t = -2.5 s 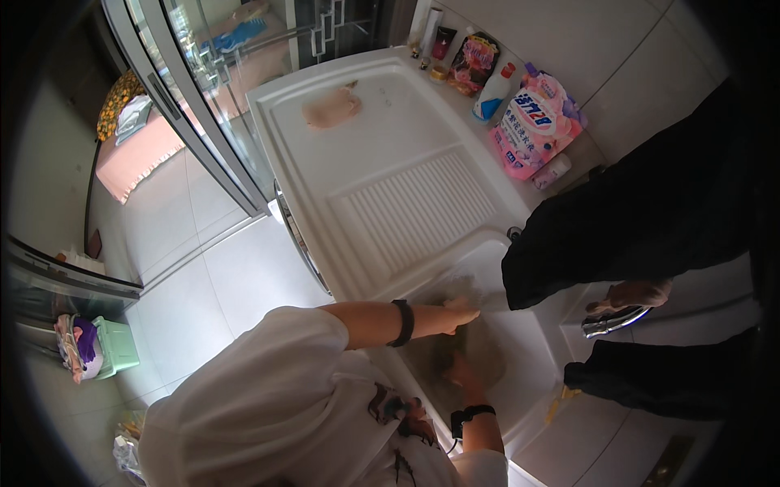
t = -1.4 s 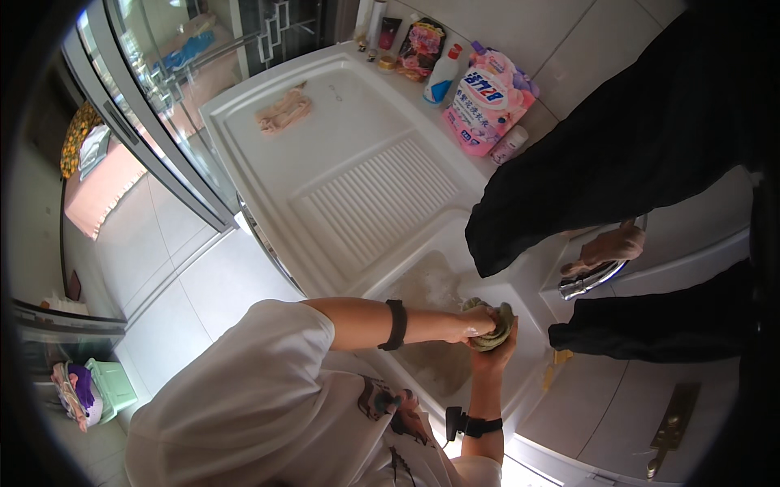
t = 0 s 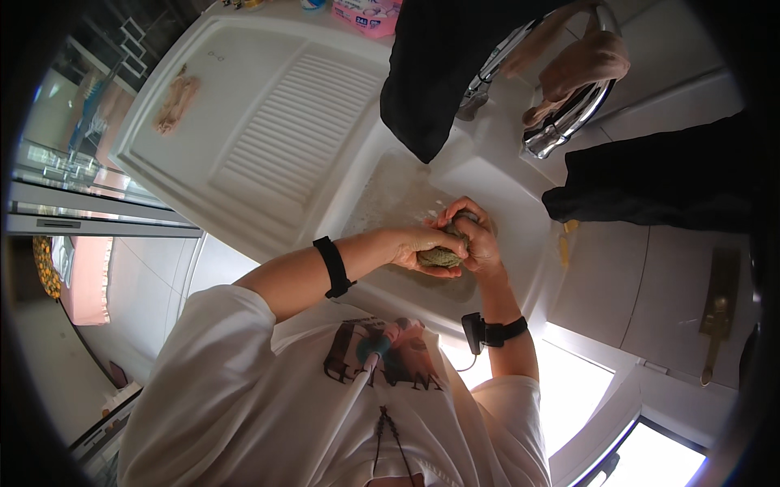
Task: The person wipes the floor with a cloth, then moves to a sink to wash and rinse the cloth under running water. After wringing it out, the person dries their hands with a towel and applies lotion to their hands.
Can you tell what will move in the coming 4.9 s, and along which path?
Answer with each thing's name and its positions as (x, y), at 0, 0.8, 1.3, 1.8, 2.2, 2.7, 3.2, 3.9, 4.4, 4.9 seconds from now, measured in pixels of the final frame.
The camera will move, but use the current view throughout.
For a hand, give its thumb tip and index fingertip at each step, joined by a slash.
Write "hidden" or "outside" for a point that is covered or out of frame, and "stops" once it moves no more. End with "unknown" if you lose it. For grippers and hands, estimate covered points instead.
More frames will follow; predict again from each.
olive green cloth: (446, 247) (448, 234) (456, 219) (448, 259) (450, 210) (435, 192) (333, 179) (306, 169) (308, 161) (311, 161)
left hand: (466, 256)/(459, 255) (448, 251)/(446, 229) (460, 239)/(457, 205) (481, 259)/(480, 245) (458, 223)/(450, 205) (431, 210)/(423, 198) (334, 211)/(322, 210) (311, 195)/(294, 183) (317, 186)/(289, 165) (318, 189)/(290, 163)
right hand: (456, 228)/(449, 213) (461, 192)/(458, 210) (469, 186)/(465, 179) (464, 181)/(446, 178) (471, 163)/(453, 164) (447, 166)/(437, 162) (460, 227)/(465, 222) (434, 228)/(447, 213) (389, 191)/(403, 177) (384, 212)/(388, 182)

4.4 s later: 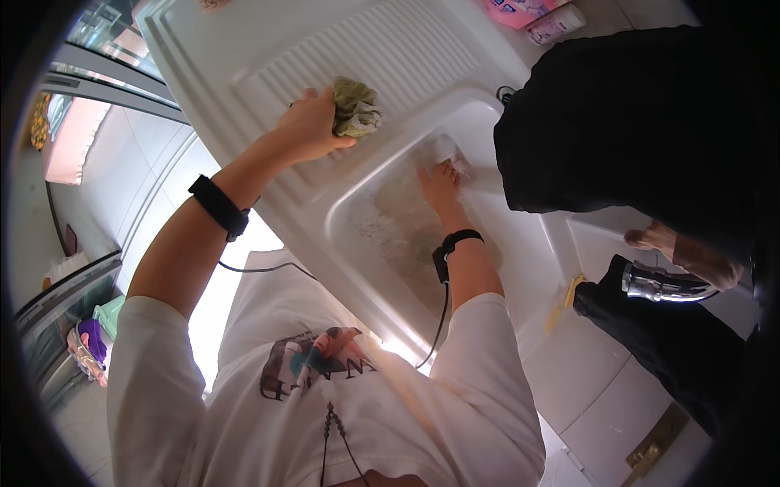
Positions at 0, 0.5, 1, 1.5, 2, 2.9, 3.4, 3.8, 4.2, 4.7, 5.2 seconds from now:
right hand: (415, 172)/(435, 164) (400, 192)/(419, 163) (372, 236)/(369, 221) (444, 241)/(461, 223) (422, 257)/(423, 263) (446, 255)/(454, 247) (399, 265)/(421, 250) (418, 274)/(431, 257) (419, 258)/(435, 238) (389, 262)/(397, 248) (421, 187)/(432, 171)

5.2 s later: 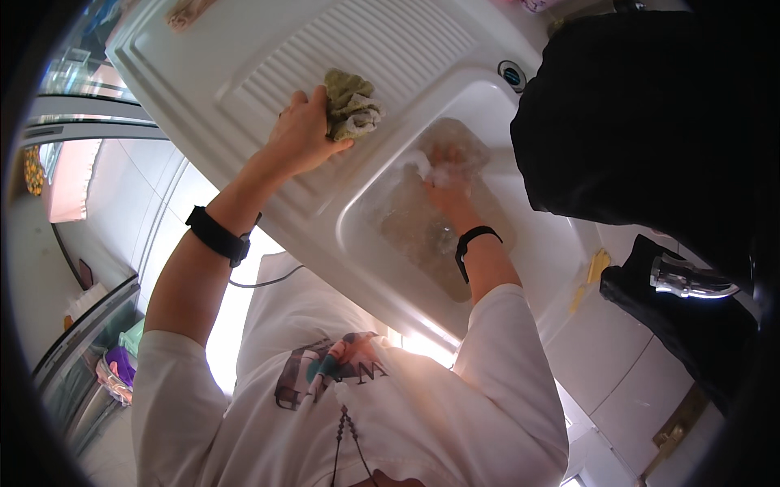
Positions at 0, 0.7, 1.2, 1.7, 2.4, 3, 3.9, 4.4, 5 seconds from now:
olive green cloth: (350, 106) (344, 102) (339, 97) (346, 103) (346, 105) (434, 189) (438, 211) (414, 236) (427, 199)
left hand: (347, 142)/(325, 103) (343, 138)/(320, 94) (340, 135)/(317, 92) (345, 139)/(322, 97) (354, 149)/(323, 108) (415, 185)/(388, 171) (432, 171)/(417, 180) (438, 196)/(439, 212) (440, 178)/(418, 178)
right hand: (429, 173)/(439, 155) (372, 233)/(373, 212) (463, 226)/(477, 205) (436, 252)/(453, 247) (382, 170)/(380, 167) (487, 228)/(495, 225) (458, 220)/(462, 193) (434, 196)/(447, 189) (423, 202)/(431, 188)

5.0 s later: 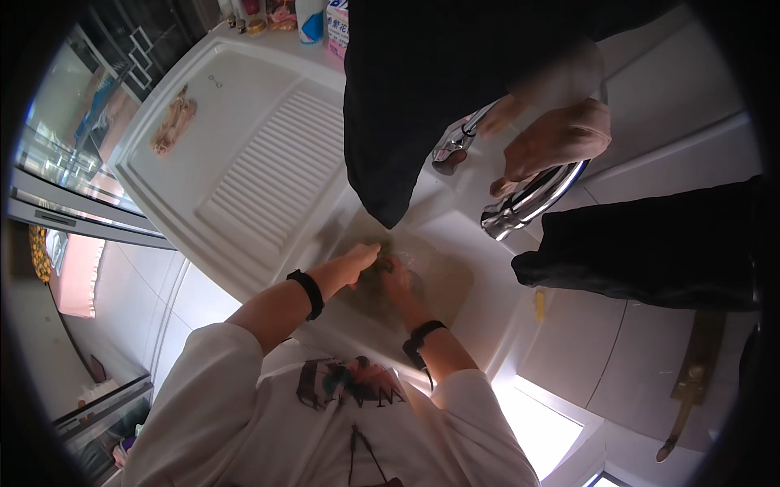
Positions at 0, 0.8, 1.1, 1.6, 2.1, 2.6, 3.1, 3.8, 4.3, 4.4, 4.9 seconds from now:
olive green cloth: (381, 264) (400, 270) (415, 268) (393, 261) (400, 284) (376, 301) (379, 307) (381, 310) (376, 313) (376, 316) (362, 305)
left hand: (382, 242)/(369, 248) (396, 248)/(393, 254) (374, 238)/(369, 245) (391, 228)/(404, 238) (401, 259)/(399, 268) (392, 273)/(397, 273) (395, 284)/(388, 293) (398, 287)/(391, 296) (395, 292)/(388, 301) (397, 298)/(386, 304) (384, 287)/(370, 295)
right hand: (382, 268)/(386, 255) (415, 249)/(422, 248) (432, 276)/(455, 272) (383, 247)/(389, 245) (409, 253)/(415, 241) (330, 220)/(327, 215) (378, 222)/(378, 216) (363, 223)/(364, 221) (458, 273)/(461, 270) (444, 273)/(446, 269) (492, 299)/(495, 297)

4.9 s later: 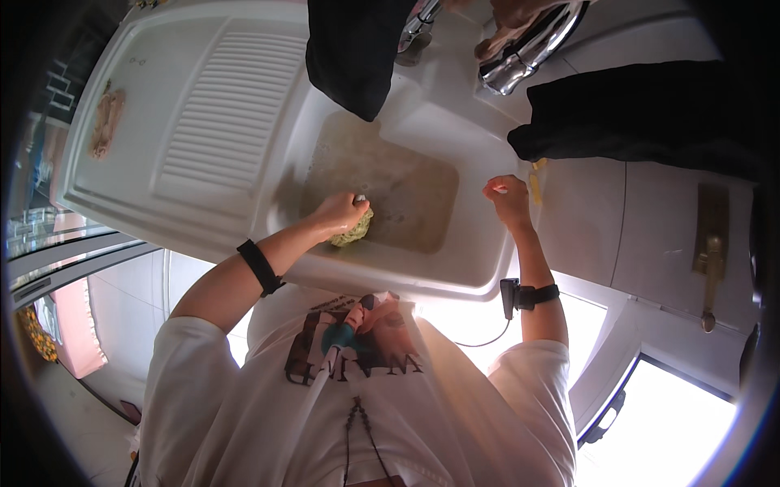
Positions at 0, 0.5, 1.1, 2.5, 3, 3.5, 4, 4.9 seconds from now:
olive green cloth: (352, 228) (356, 193) (383, 182) (395, 176) (379, 184) (371, 172) (376, 178) (391, 169)
left hand: (370, 202)/(357, 214) (360, 178)/(345, 185) (381, 163)/(372, 165) (371, 158)/(363, 153) (370, 166)/(360, 169) (354, 157)/(354, 152) (344, 181)/(335, 161) (394, 172)/(398, 147)
right hand: (485, 191)/(487, 188) (416, 209)/(426, 185) (398, 169)/(399, 152) (425, 161)/(425, 151) (385, 167)/(386, 156) (380, 164)/(389, 154) (397, 177)/(401, 174) (377, 208)/(403, 156)

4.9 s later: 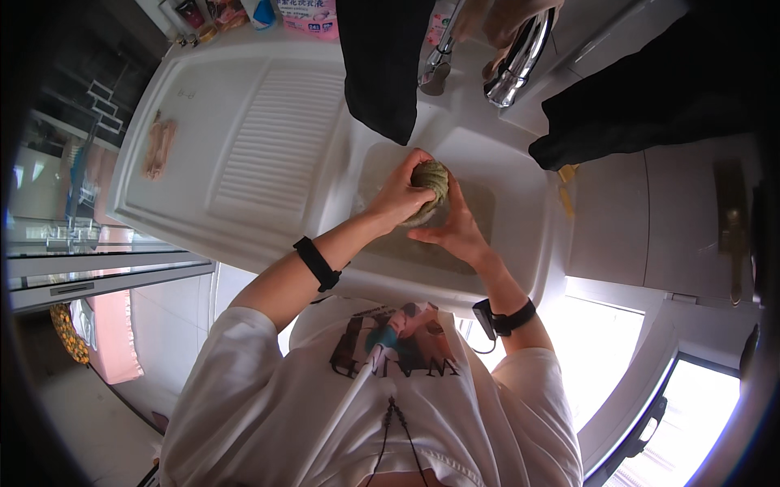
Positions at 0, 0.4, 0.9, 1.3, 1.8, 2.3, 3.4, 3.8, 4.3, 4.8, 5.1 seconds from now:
olive green cloth: (428, 190) (429, 192) (435, 198) (442, 215) (448, 208) (437, 201) (443, 208) (445, 205) (485, 232) (469, 215) (444, 210)
left hand: (430, 192)/(432, 169) (412, 217)/(401, 160) (449, 230)/(449, 210) (454, 210)/(456, 201) (464, 221)/(458, 196) (443, 213)/(430, 199) (456, 229)/(446, 211) (454, 231)/(442, 220) (497, 253)/(475, 246) (490, 234)/(474, 215) (460, 224)/(447, 210)
right hand: (417, 226)/(438, 178) (441, 202)/(442, 177) (443, 195)/(433, 164) (423, 182)/(413, 159) (427, 168)/(426, 161) (431, 164)/(440, 162) (443, 163)/(438, 156) (436, 169)/(440, 157) (479, 167)/(459, 133) (472, 156)/(459, 149) (447, 160)/(434, 153)

